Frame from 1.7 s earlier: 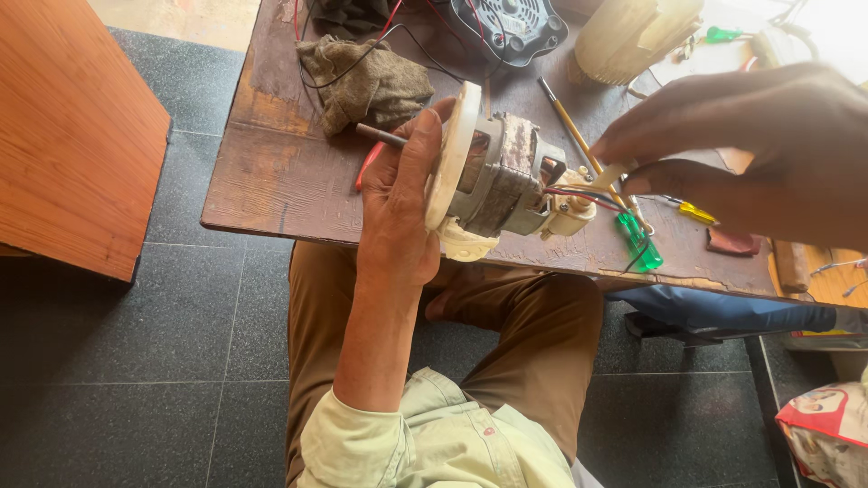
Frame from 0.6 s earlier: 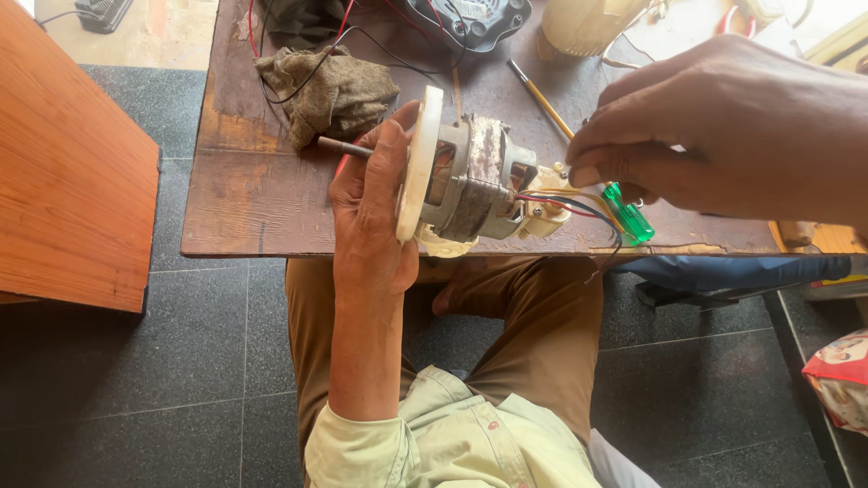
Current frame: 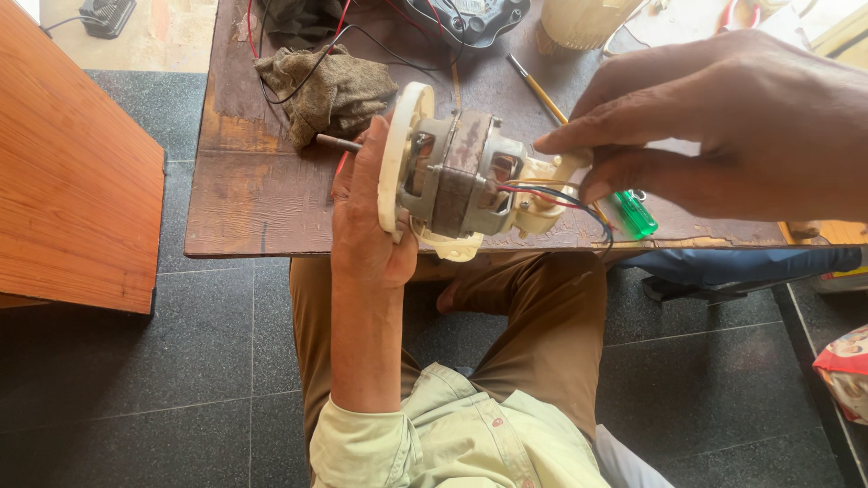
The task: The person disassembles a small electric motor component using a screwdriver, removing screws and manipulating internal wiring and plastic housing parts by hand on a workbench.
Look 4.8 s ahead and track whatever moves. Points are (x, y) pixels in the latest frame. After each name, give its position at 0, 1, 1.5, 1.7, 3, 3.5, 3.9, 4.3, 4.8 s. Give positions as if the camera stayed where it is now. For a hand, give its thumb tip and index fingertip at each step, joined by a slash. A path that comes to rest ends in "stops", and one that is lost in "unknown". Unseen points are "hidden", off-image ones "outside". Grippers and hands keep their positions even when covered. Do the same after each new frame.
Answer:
electric fan motor with cream plastic housing: (461, 176) (463, 174) (455, 175) (455, 180) (418, 165) (462, 178) (404, 171) (406, 169) (452, 165)
cream plastic knob pin: (572, 163) (567, 136) hidden hidden (483, 136) (540, 213) (454, 165) (437, 163) (453, 85)
left hand: (374, 134)/(407, 112) (381, 128)/(418, 119) (374, 131)/(413, 117) (377, 135)/(413, 120) (348, 154)/(373, 120) (428, 197)/(419, 116) (341, 157)/(374, 128) (348, 149)/(393, 129) (404, 143)/(453, 116)
right hand: (604, 173)/(561, 150) (576, 160)/(562, 125) (574, 171)/(551, 147) (585, 179)/(544, 168) (546, 193)/(525, 165) (545, 204)/(519, 194) (556, 190)/(531, 168) (549, 214)/(533, 173) (567, 171)/(554, 128)

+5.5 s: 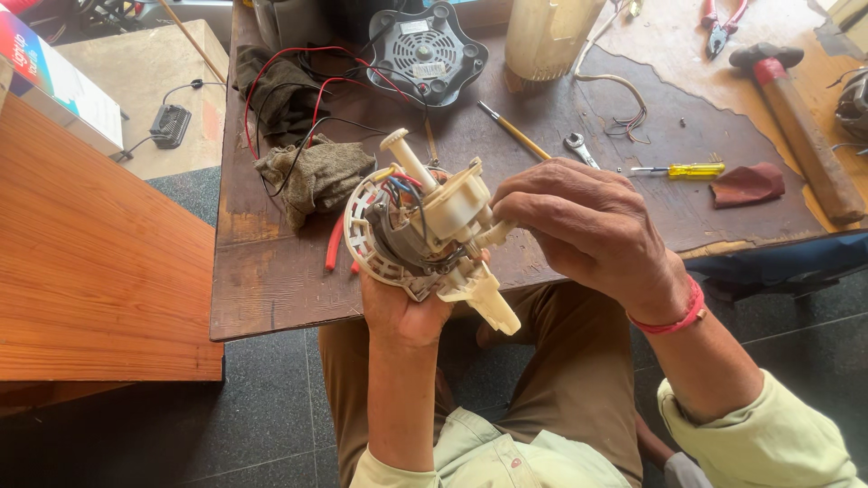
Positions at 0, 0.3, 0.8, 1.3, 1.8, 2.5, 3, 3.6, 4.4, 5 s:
electric fan motor with cream plastic housing: (414, 228) (406, 235) (404, 235) (388, 233) (392, 230) (396, 234) (398, 229) (402, 218) (409, 225) (400, 215)
cream plastic knob pin: (407, 157) (382, 181) (378, 190) (342, 188) (339, 188) (360, 187) (391, 168) (433, 143) (431, 157) (416, 140)
left hand: (369, 220)/(413, 184) (355, 225)/(399, 192) (356, 228)/(390, 195) (347, 228)/(383, 185) (358, 228)/(388, 189) (344, 230)/(387, 193) (332, 241)/(371, 199) (341, 237)/(356, 204) (347, 230)/(371, 203) (338, 240)/(358, 207)
right hand: (523, 217)/(508, 206) (522, 198)/(530, 146) (501, 242)/(503, 217) (480, 261)/(484, 236) (474, 252)/(486, 230) (478, 254)/(478, 234) (456, 297)/(480, 222) (455, 284)/(478, 220) (495, 227)/(488, 212) (436, 320)/(445, 290)

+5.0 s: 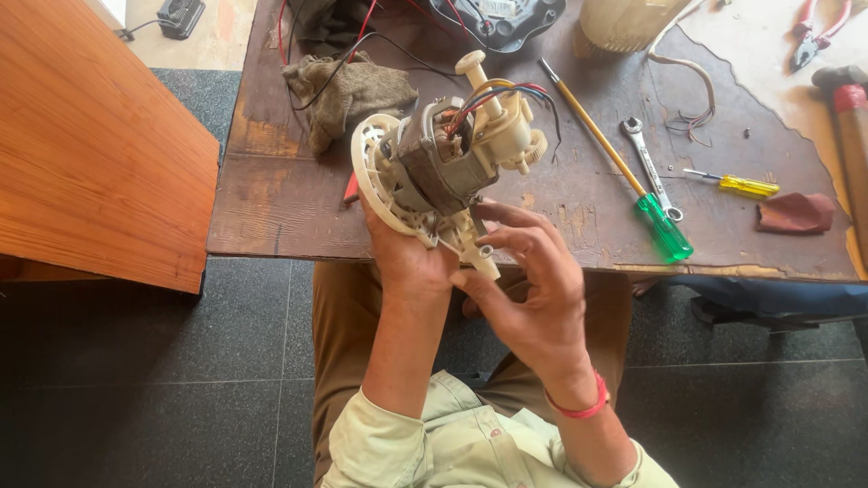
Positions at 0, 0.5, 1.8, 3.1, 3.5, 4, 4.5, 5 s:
electric fan motor with cream plastic housing: (441, 160) (431, 178) (430, 177) (417, 165) (416, 165) (413, 168) (409, 175) (405, 173)
cream plastic knob pin: (477, 79) (470, 113) (429, 102) (432, 72) (432, 80) (428, 85) (406, 91) (404, 107)
left hand: (369, 172)/(397, 141) (365, 164)/(405, 138) (370, 161)/(419, 129) (358, 182)/(385, 147) (352, 179)/(373, 143) (353, 176)/(377, 139) (353, 175)/(389, 137) (350, 178)/(387, 134)
right hand: (463, 277)/(481, 247) (510, 233)/(524, 189) (526, 211)/(553, 182) (459, 258)/(483, 230) (483, 226)/(502, 183) (509, 205)/(518, 189) (520, 197)/(525, 182) (518, 193)/(528, 175)

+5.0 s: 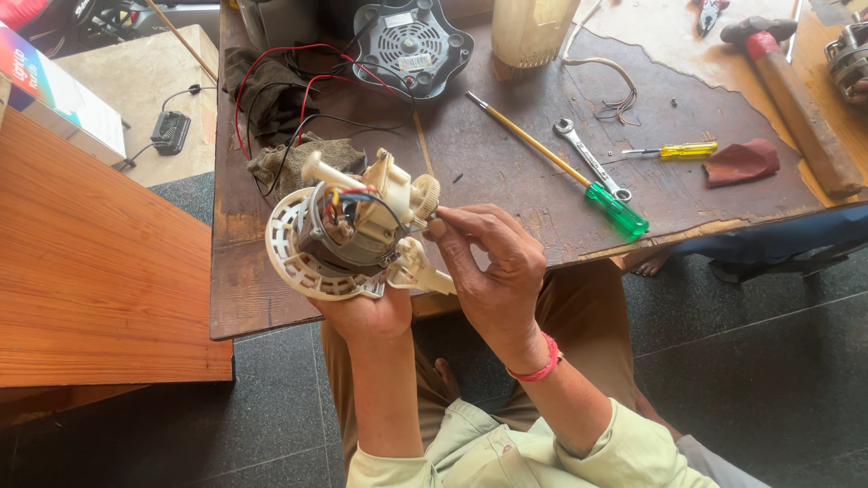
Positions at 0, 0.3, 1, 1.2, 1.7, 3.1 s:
electric fan motor with cream plastic housing: (347, 230) (360, 229) (399, 228) (405, 220) (428, 215) (489, 174)
cream plastic knob pin: (330, 175) (379, 171) (451, 155) (456, 160) (484, 155) (533, 205)
left hand: (297, 248)/(321, 201) (309, 239)/(318, 207) (343, 226)/(372, 212) (345, 215)/(373, 208) (355, 205)/(379, 179) (493, 124)/(484, 111)
right hand: (435, 227)/(438, 209) (448, 234)/(440, 212) (482, 237)/(476, 218) (473, 240)/(474, 221) (500, 215)/(493, 201) (553, 197)/(541, 189)

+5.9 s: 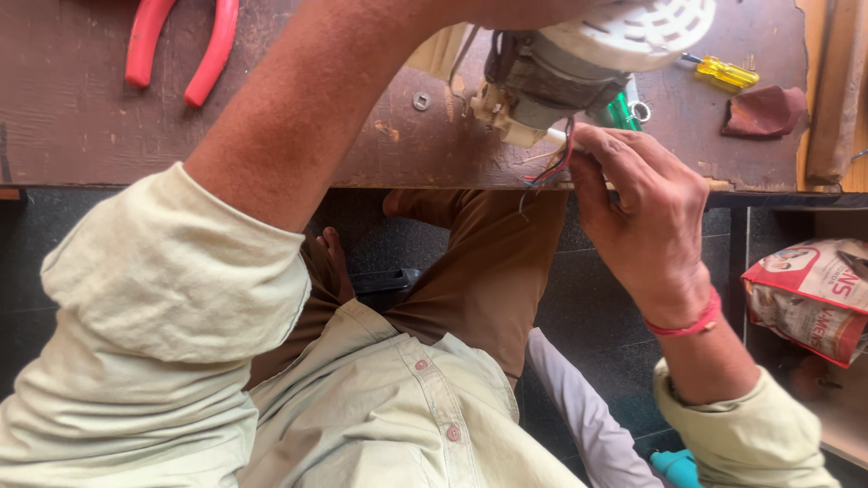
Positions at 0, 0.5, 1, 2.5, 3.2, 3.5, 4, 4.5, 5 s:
electric fan motor with cream plastic housing: hidden hidden hidden (654, 69) (636, 70) (660, 66) (672, 63) (670, 57) (631, 65)
cream plastic knob pin: (556, 136) (565, 135) (596, 125) (600, 137) (596, 140) (608, 139) (608, 137) (605, 127) (609, 129)
right hand: (576, 149)/(577, 129) (585, 135)/(583, 130) (624, 102)/(603, 153) (653, 123)/(611, 153) (655, 129)/(614, 143) (670, 132)/(625, 134) (624, 148)/(608, 126) (661, 121)/(610, 140) (642, 128)/(611, 114)

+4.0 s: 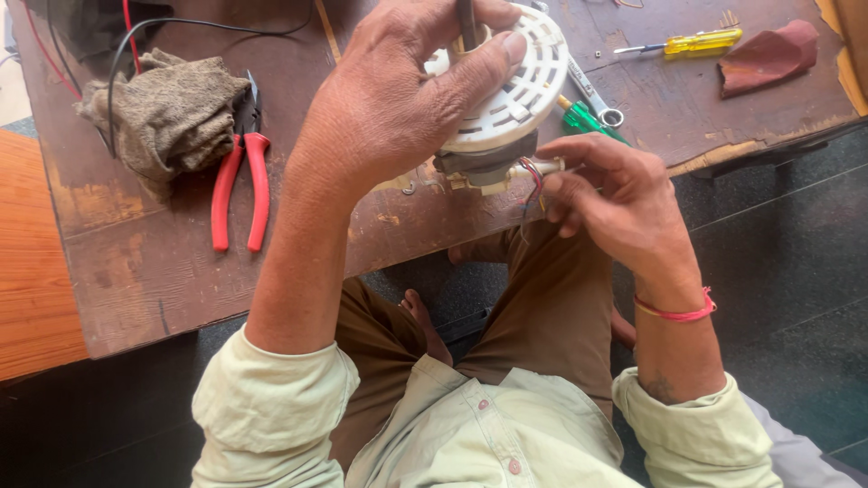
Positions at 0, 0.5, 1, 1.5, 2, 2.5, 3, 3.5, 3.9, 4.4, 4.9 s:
electric fan motor with cream plastic housing: (495, 125) (495, 120) (490, 126) (486, 127) (473, 125) (467, 109) (468, 98) (507, 94) (490, 89) (457, 74) (414, 99)
cream plastic knob pin: (542, 167) (546, 155) (540, 160) (532, 157) (515, 158) (546, 108) stops
left hand: (510, 47)/(499, 22) (513, 38)/(495, 8) (500, 48)/(479, 15) (488, 39)/(468, 24) (476, 49)/(466, 19) (450, 18)/(428, 16) (458, 12)/outside outside outside outside (347, 11)/(386, 40)
right hand: (556, 172)/(543, 156) (587, 132)/(562, 161) (560, 151)/(543, 144) (552, 142)/(540, 153) (538, 139)/(538, 127) (526, 175)/(529, 170) (418, 232)/(422, 206) (352, 252)/(341, 235) (334, 228)/(341, 224) (317, 221)/(314, 198) (504, 207)/(496, 188)

